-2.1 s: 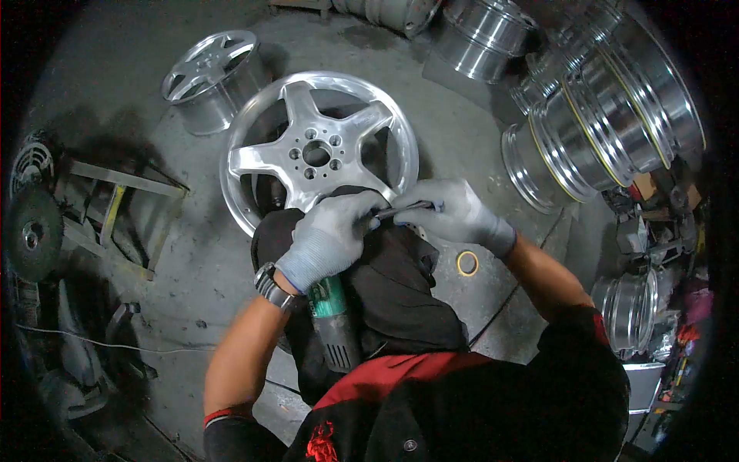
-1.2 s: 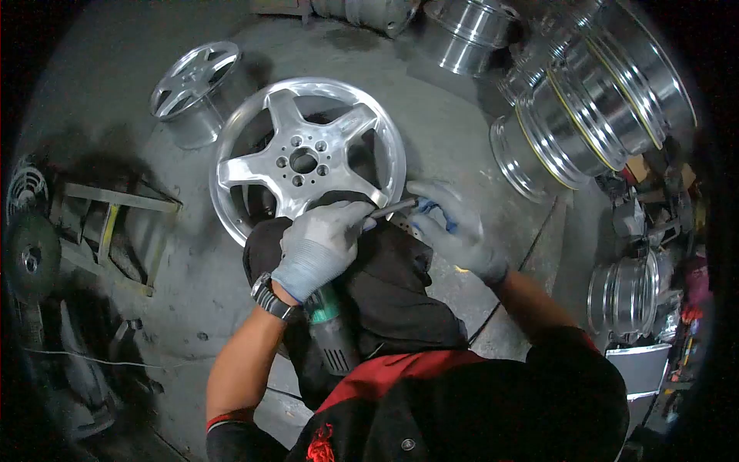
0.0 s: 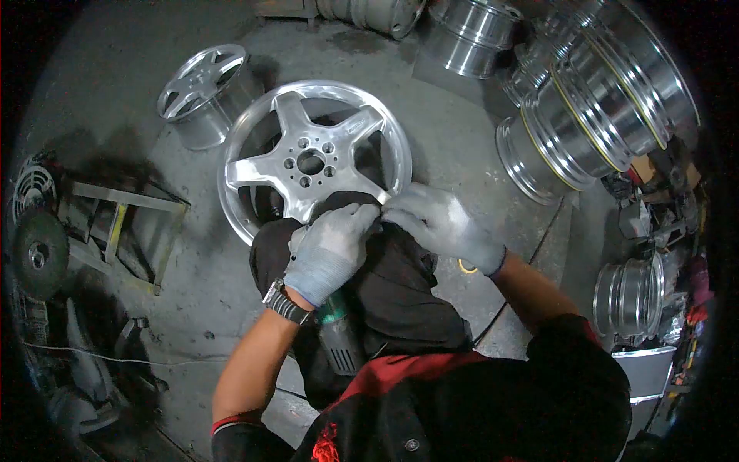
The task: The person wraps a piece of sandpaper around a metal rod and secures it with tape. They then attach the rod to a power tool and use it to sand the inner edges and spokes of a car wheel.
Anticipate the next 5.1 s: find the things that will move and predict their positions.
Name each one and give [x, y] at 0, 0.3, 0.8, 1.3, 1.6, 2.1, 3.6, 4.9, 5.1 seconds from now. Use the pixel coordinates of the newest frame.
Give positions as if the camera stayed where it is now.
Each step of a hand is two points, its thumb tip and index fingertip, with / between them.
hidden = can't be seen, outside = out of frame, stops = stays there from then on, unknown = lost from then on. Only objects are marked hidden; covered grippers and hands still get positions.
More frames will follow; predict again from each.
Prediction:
yellow tape roll: [468, 264] [468, 264] [468, 264] [468, 264] [472, 259] [467, 248] [322, 197] [339, 196] [365, 182]
green and gray angle grinder: [331, 307] [333, 310] [338, 309] [345, 300] [357, 296] [353, 308] [316, 319] stops
sandpaper-wrapped metal rod: [385, 215] [383, 217] [381, 219] [390, 215] [381, 211] [367, 213] [375, 224] [388, 222] [381, 221]
left hand: [368, 227]/[374, 210] [371, 227]/[371, 203] [368, 230]/[378, 214] [354, 233]/[367, 212] [345, 234]/[368, 207] [334, 232]/[350, 209] [348, 242]/[358, 219] [351, 244]/[363, 223] [341, 244]/[355, 217]
right hand: [391, 217]/[391, 207] [387, 209]/[388, 205] [397, 221]/[395, 210] [461, 189]/[454, 177] [476, 265]/[474, 258] [467, 260]/[468, 252] [358, 188]/[338, 174] [379, 182]/[342, 188] [398, 194]/[376, 183]

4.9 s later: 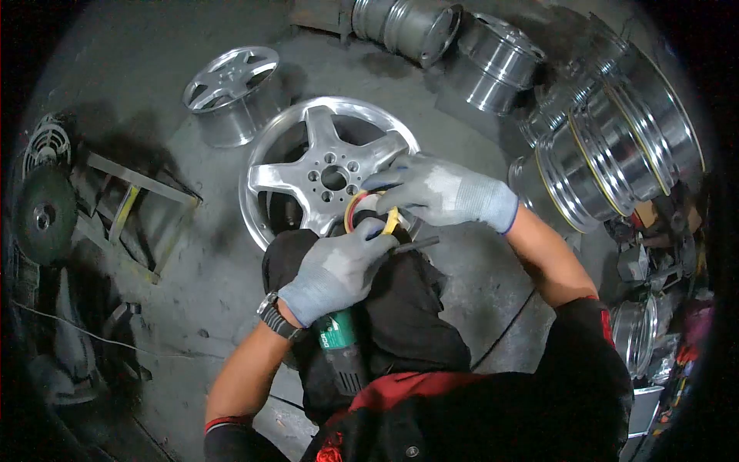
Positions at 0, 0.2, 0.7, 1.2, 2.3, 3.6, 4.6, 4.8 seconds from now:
yellow tape roll: [372, 215] [395, 205] [392, 219] [401, 214] [395, 211] [363, 260] [390, 282] [389, 298]
green and gray angle grinder: [335, 329] [333, 330] [329, 335] [329, 335] [328, 333] [310, 342] [326, 329] [325, 328]
sandpaper-wrapped metal rod: [413, 245] [409, 243] [402, 245] [401, 247] [391, 249] [358, 239] [391, 240] [389, 238]
left hand: [376, 262]/[390, 243] [368, 260]/[385, 236] [363, 262]/[375, 242] [366, 260]/[376, 241] [368, 256]/[374, 236] [323, 258]/[328, 233] [360, 252]/[373, 237] [358, 259]/[368, 238]
right hand: [410, 207]/[375, 207] [424, 220]/[404, 206] [405, 254]/[407, 197] [413, 247]/[400, 204] [411, 253]/[397, 241] [375, 270]/[355, 246] [383, 263]/[377, 259] [385, 278]/[375, 260]

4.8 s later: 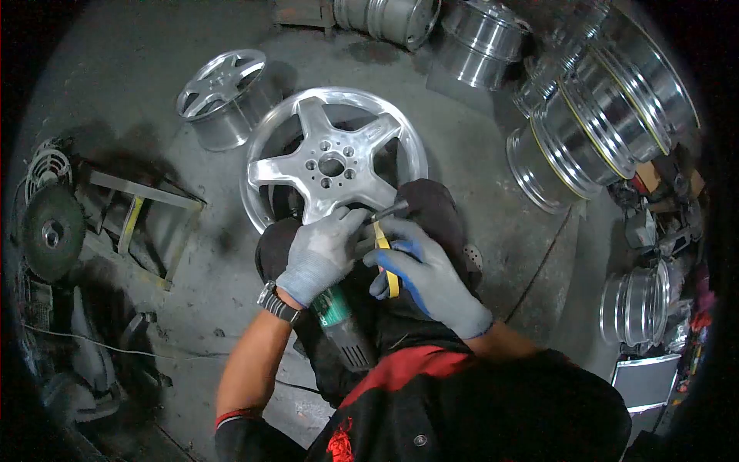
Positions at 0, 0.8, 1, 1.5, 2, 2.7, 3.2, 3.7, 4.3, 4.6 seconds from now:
yellow tape roll: [389, 269] [386, 238] [387, 246] [395, 253] stops
sandpaper-wrapped metal rod: [386, 213] [388, 214] [390, 217] [388, 215] [391, 219] [395, 219] [399, 219] stops
left hand: [358, 236]/[365, 215] [353, 229]/[362, 210] [356, 233]/[366, 214] [354, 237]/[360, 221] [355, 245]/[358, 223] [360, 241]/[362, 222] [367, 241]/[366, 225] [370, 240]/[371, 219] [371, 239]/[370, 228] [372, 228]/[369, 216]
right hand: [382, 248]/[372, 233] [377, 238]/[373, 230] [379, 238]/[380, 241] [393, 246]/[384, 238] [390, 244]/[382, 232] [387, 245]/[386, 228] stops

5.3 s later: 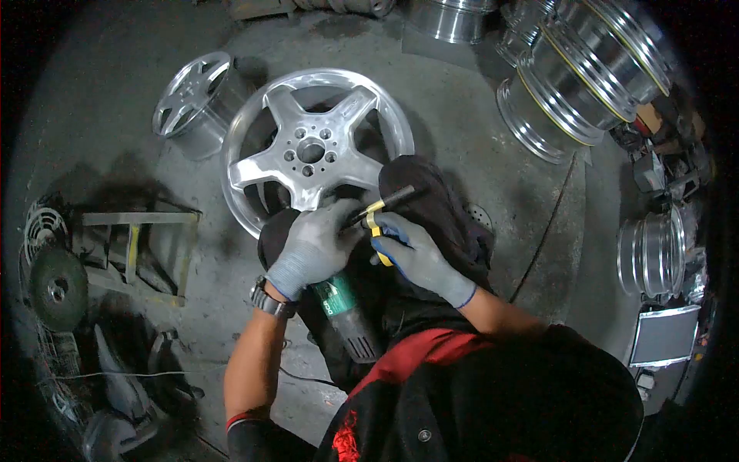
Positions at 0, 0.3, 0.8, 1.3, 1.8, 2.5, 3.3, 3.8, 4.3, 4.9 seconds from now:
right hand: [375, 240]/[368, 221] [374, 237]/[367, 220] [378, 236]/[372, 219] [379, 232]/[372, 219] [374, 230]/[366, 217] [377, 232]/[369, 228] [377, 232]/[369, 221] [379, 235]/[373, 219] [381, 232]/[373, 216] [383, 228]/[373, 216]

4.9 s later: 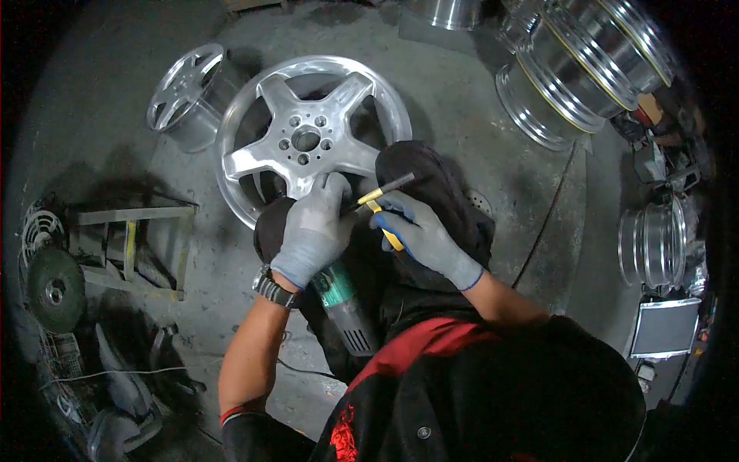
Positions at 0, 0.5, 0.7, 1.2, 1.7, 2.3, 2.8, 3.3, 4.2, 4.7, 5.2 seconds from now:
yellow tape roll: [388, 231] [389, 235] [386, 229] [390, 230] [385, 220] [352, 217] [365, 225] [370, 230] [364, 219] [370, 218] [350, 220]
green and gray angle grinder: [334, 286] [334, 287] [333, 287] [335, 288] [333, 288] [314, 296] [317, 297] stops
sandpaper-wrapped metal rod: [386, 188] [385, 188] [385, 189] [386, 189] [379, 185] [338, 185] [350, 186] [348, 184] [349, 189] [354, 189] [352, 181]
left hand: [353, 209]/[344, 190] [354, 208]/[346, 192] [357, 208]/[346, 190] [356, 209]/[349, 191] [347, 206]/[346, 191] [316, 214]/[312, 207] [322, 212]/[312, 193] [324, 208]/[311, 197] [326, 214]/[317, 202] [329, 216]/[319, 201] [325, 208]/[316, 205]
right hand: [380, 215]/[370, 203] [380, 220]/[374, 202] [378, 221]/[371, 201] [381, 221]/[378, 201] [376, 214]/[371, 193] [341, 213]/[334, 198] [353, 218]/[344, 199] [359, 217]/[352, 201] [352, 206]/[345, 200] [358, 206]/[350, 201] [337, 190]/[342, 193]

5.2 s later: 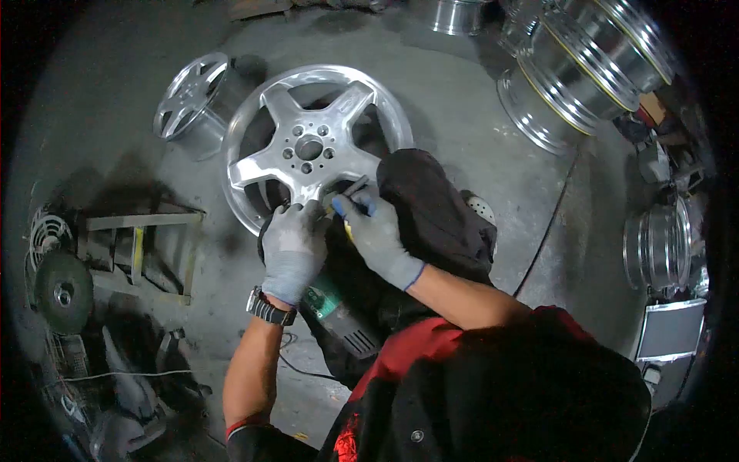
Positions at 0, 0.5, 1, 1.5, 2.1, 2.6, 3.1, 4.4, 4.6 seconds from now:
yellow tape roll: [350, 229] [385, 218] [516, 195] [497, 288] [510, 289] [510, 289] [510, 289] hidden hidden
green and gray angle grinder: [321, 300] [316, 304] [323, 306] [332, 300] [322, 307] [320, 323] [325, 322] [177, 216] [285, 198]
sandpaper-wrapped metal rod: [351, 191] [332, 199] [351, 194] [357, 193] [333, 198] [312, 236] [301, 241] [145, 150] [111, 127]
left hand: [325, 217]/[317, 214] [326, 223]/[314, 203] [333, 214]/[327, 204] [335, 208]/[329, 204] [316, 216]/[316, 209] [302, 245]/[300, 241] [303, 254]/[296, 244] [230, 289]/[159, 239] [301, 283]/[263, 229]
right hand: [338, 199]/[342, 202] [395, 199]/[378, 194] [496, 194]/[500, 200] [478, 283]/[479, 281] [471, 191]/[463, 183] [323, 245]/[311, 217] [330, 266]/[318, 223] [204, 294]/[134, 267] [283, 236]/[261, 151]

